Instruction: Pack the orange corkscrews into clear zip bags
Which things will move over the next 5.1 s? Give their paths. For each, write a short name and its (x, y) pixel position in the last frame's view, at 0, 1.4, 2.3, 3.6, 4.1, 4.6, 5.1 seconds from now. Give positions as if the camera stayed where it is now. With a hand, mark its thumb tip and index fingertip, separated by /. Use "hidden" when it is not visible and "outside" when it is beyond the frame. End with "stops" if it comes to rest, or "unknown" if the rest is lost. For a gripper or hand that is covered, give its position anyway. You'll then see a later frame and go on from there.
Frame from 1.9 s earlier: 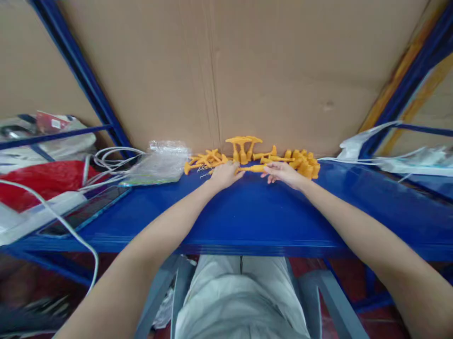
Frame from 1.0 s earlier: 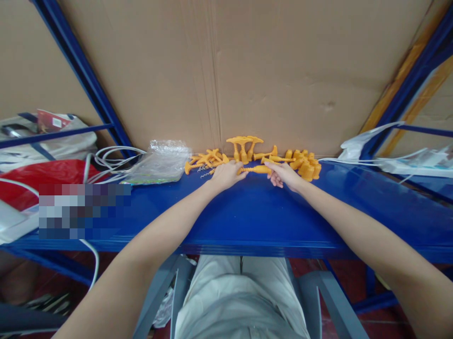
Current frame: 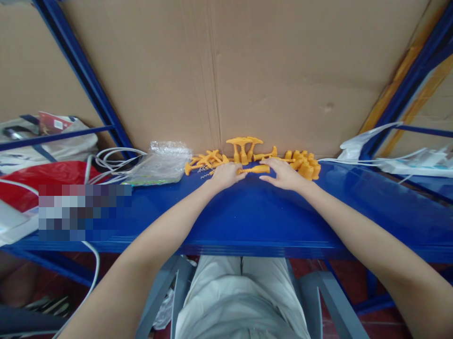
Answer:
orange corkscrew with sleeve: (255, 169) (251, 168) (254, 170) (261, 159) (270, 160) (278, 162) (274, 163)
left hand: (245, 172)/(240, 173) (241, 171)/(237, 169) (244, 172)/(241, 168) (229, 168)/(229, 169) stops
right hand: (259, 175)/(257, 165) (249, 175)/(258, 178) (254, 176)/(255, 177) (256, 154)/(258, 158) unknown

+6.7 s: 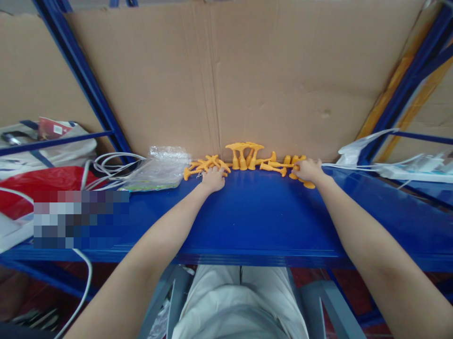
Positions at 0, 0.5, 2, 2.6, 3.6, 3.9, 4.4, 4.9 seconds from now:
orange T-handle corkscrew: (219, 169) (220, 172) (236, 173) stops
orange corkscrew sleeve: (297, 169) (296, 169) (261, 173) (257, 173) stops
orange T-handle corkscrew: hidden (229, 183) (238, 182) stops
left hand: (222, 177)/(224, 169) (226, 173)/(225, 177) (235, 175)/(235, 172) (237, 177)/(240, 173) (238, 175)/(235, 171) stops
right hand: (294, 169)/(294, 169) (293, 170)/(295, 169) (259, 177)/(258, 174) (256, 175)/(251, 170) (257, 165)/(256, 172) (256, 175)/(255, 173) (256, 170)/(259, 179) (256, 170)/(256, 177)

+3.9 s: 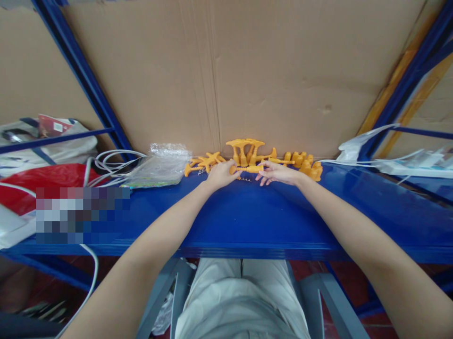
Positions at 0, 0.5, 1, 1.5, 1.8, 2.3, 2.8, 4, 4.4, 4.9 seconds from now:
orange T-handle corkscrew: (240, 169) (240, 169) (240, 170) (239, 169) (240, 170) (240, 170) (242, 171) (259, 164) (260, 169) (249, 171)
orange corkscrew sleeve: (256, 169) (254, 170) (255, 171) (253, 170) (253, 170) (254, 171) (255, 172) (270, 164) (270, 168) (259, 170)
orange T-handle corkscrew: (239, 178) (239, 178) (239, 178) (239, 178) (239, 178) (239, 178) (239, 178) (236, 184) (233, 187) (230, 186)
left hand: (239, 171)/(235, 167) (240, 171)/(235, 167) (239, 171)/(235, 167) (240, 171)/(235, 168) (239, 171)/(234, 168) (240, 171)/(235, 167) (242, 173)/(238, 170) (237, 177)/(228, 183) (234, 178)/(227, 182) (232, 178)/(226, 181)
right hand: (257, 171)/(256, 169) (256, 166)/(260, 175) (256, 166)/(257, 173) (258, 173)/(256, 169) (257, 171)/(258, 173) (256, 169)/(259, 174) (250, 177)/(248, 171) (269, 166)/(268, 168) (267, 171)/(265, 172) (255, 173)/(255, 175)

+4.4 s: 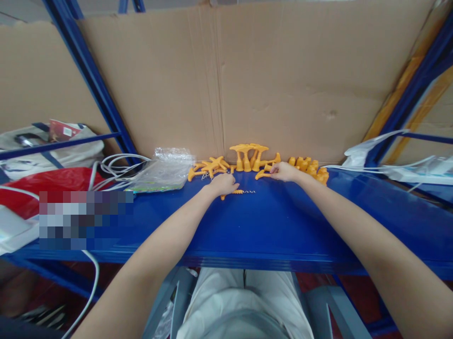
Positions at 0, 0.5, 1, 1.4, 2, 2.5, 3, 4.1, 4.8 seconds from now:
orange T-handle corkscrew: (263, 174) (253, 176) (242, 174) (242, 173) (243, 173) (235, 173) (235, 174) hidden hidden
orange corkscrew sleeve: (274, 173) (263, 176) (252, 173) (253, 171) (256, 171) (248, 173) hidden (235, 174) hidden
orange T-handle corkscrew: hidden hidden (219, 164) (221, 164) (221, 162) (221, 161) (223, 166) (227, 175) (234, 175)
orange corkscrew sleeve: hidden hidden hidden hidden hidden hidden (299, 162) (302, 162) (275, 176)
left hand: (237, 183)/(230, 187) (235, 183)/(230, 186) (235, 184)/(230, 187) (230, 170)/(232, 169) unknown
right hand: (271, 176)/(269, 177) (259, 178)/(259, 180) (248, 173)/(246, 174) (256, 174)/(254, 174) (263, 177)/(257, 169) (250, 175)/(250, 172) (231, 175)/(235, 169) (296, 163)/(301, 164) (270, 182)/(271, 178)

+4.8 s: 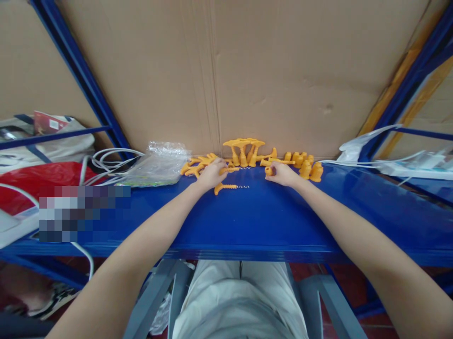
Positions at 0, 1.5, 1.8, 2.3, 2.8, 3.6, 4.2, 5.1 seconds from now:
orange corkscrew sleeve: (270, 170) (252, 167) stops
left hand: (226, 171)/(228, 170) (232, 172)/(235, 172) (233, 172)/(235, 172) (234, 171)/(233, 171) (236, 172)/(234, 172) stops
right hand: (266, 177)/(267, 173) (256, 173)/(253, 162) (255, 166)/(259, 173) (254, 173)/(254, 162) (255, 162)/(258, 175) (254, 172)/(255, 167) (256, 159)/(257, 174) (254, 170)/(253, 167)

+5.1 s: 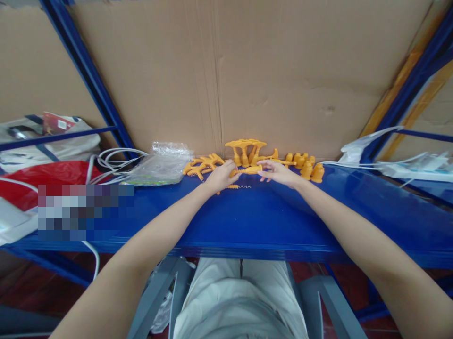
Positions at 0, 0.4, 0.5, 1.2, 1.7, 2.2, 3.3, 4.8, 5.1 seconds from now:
orange T-handle corkscrew: (239, 172) (246, 163) (244, 160) (230, 158) (225, 161) (222, 163) (225, 162) hidden hidden
orange corkscrew sleeve: (254, 169) (260, 164) (258, 162) (234, 166) (230, 166) hidden (225, 168) hidden hidden
orange T-handle corkscrew: (231, 186) (231, 186) (231, 186) (231, 186) (231, 186) (231, 186) (231, 186) (239, 176) (239, 175)
orange corkscrew sleeve: hidden hidden hidden (288, 158) (288, 158) (288, 158) (289, 155) (274, 172) (266, 173)
left hand: (239, 173)/(236, 173) (227, 170)/(225, 172) (224, 171)/(221, 176) (224, 177)/(222, 181) (225, 178)/(223, 181) (226, 179)/(224, 183) (223, 179)/(222, 182) (235, 179)/(232, 175) (235, 179)/(233, 173)
right hand: (256, 171)/(255, 167) (257, 165)/(261, 164) (254, 162)/(258, 162) (223, 157)/(233, 157) (218, 159)/(229, 157) (217, 162)/(228, 158) (286, 152)/(287, 154) (271, 178)/(271, 176) (267, 177)/(263, 172)

